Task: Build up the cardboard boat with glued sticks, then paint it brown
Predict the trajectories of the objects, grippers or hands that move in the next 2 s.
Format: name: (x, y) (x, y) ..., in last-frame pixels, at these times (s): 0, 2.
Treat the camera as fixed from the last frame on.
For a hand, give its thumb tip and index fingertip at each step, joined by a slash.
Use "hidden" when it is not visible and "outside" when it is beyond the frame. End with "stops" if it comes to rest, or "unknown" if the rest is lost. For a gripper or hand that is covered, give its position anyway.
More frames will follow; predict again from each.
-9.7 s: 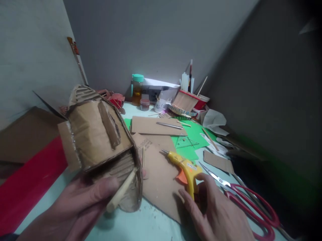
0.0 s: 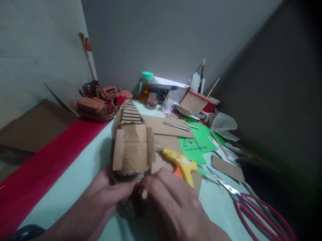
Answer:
short wooden dowel: (144, 193) (150, 184)
right hand: (150, 192)/(138, 195) (157, 189)/(143, 195)

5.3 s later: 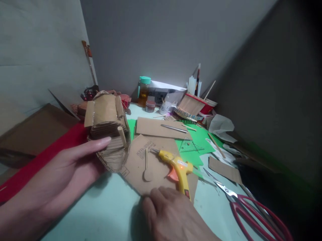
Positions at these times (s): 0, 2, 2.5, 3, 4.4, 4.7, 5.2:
cardboard boat: (108, 129) (125, 147) (125, 150) (131, 156) hidden (134, 159) (133, 156)
short wooden dowel: (122, 137) (144, 171) (141, 167) (151, 174) (147, 174) (145, 171) (141, 171)
left hand: (109, 139)/(110, 129) (125, 162)/(126, 146) (124, 158)/(133, 154) (130, 162)/(138, 155) unknown
right hand: (148, 209)/(147, 221) (135, 189)/(153, 212) (144, 180)/(154, 211) (151, 179)/(147, 184) (149, 182)/(145, 187) (148, 175)/(144, 182) (146, 174)/(142, 182)

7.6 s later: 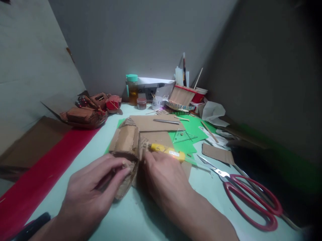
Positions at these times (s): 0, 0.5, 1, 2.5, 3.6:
stick oar with cardboard blade: (144, 160) (144, 157) (147, 154) (132, 173) (137, 173)
right hand: (152, 173)/(144, 170) (147, 174)/(146, 179) (154, 162)/(153, 169) (133, 173)/(138, 174) (143, 179)/(144, 198)

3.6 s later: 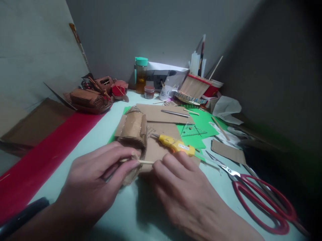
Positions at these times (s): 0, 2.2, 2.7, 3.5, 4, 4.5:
stick oar with cardboard blade: (147, 163) (151, 197) (152, 209) (155, 234) (163, 236) (160, 220)
right hand: (154, 170)/(152, 189) (157, 217)/(152, 187) unknown

